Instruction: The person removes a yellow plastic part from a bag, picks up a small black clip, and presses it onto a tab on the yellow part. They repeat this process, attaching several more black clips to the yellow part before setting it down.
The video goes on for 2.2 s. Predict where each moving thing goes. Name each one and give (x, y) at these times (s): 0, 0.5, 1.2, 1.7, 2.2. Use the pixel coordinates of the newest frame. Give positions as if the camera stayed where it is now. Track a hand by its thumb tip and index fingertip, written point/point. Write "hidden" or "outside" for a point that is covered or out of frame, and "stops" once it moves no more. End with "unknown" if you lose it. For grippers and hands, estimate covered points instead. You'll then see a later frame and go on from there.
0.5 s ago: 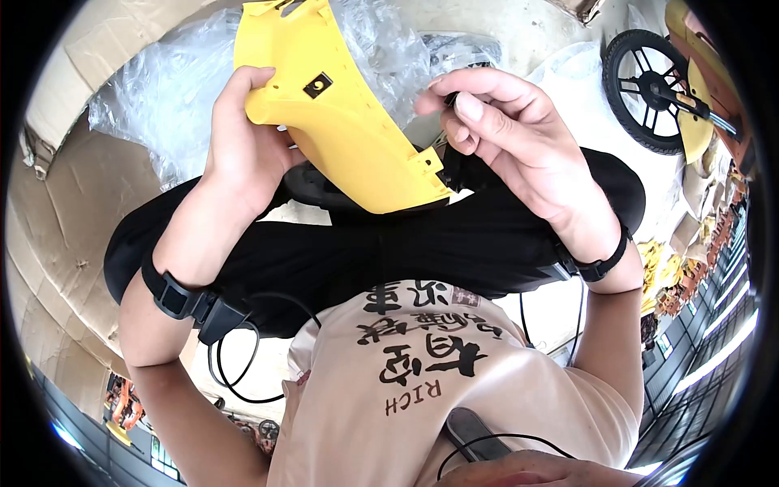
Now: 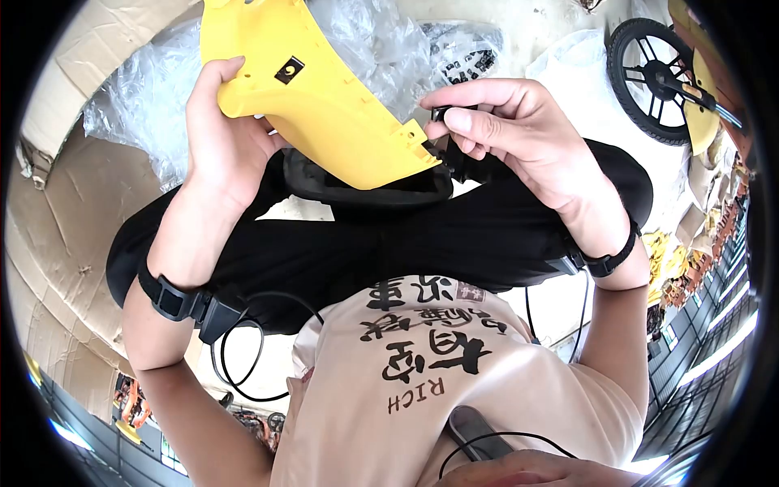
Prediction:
yellow plastic part: (309, 97) (312, 103) (316, 126) (309, 114) (318, 122)
small black clip: (439, 114) (433, 137) (410, 181) (401, 175) (401, 207)
left hand: (240, 53)/(275, 51) (238, 54)/(275, 50) (255, 60)/(280, 55) (244, 57)/(279, 51) (239, 78)/(294, 65)
right hand: (456, 112)/(432, 107) (446, 136)/(437, 134) (421, 180)/(426, 183) (417, 159)/(422, 176) (408, 192)/(405, 190)

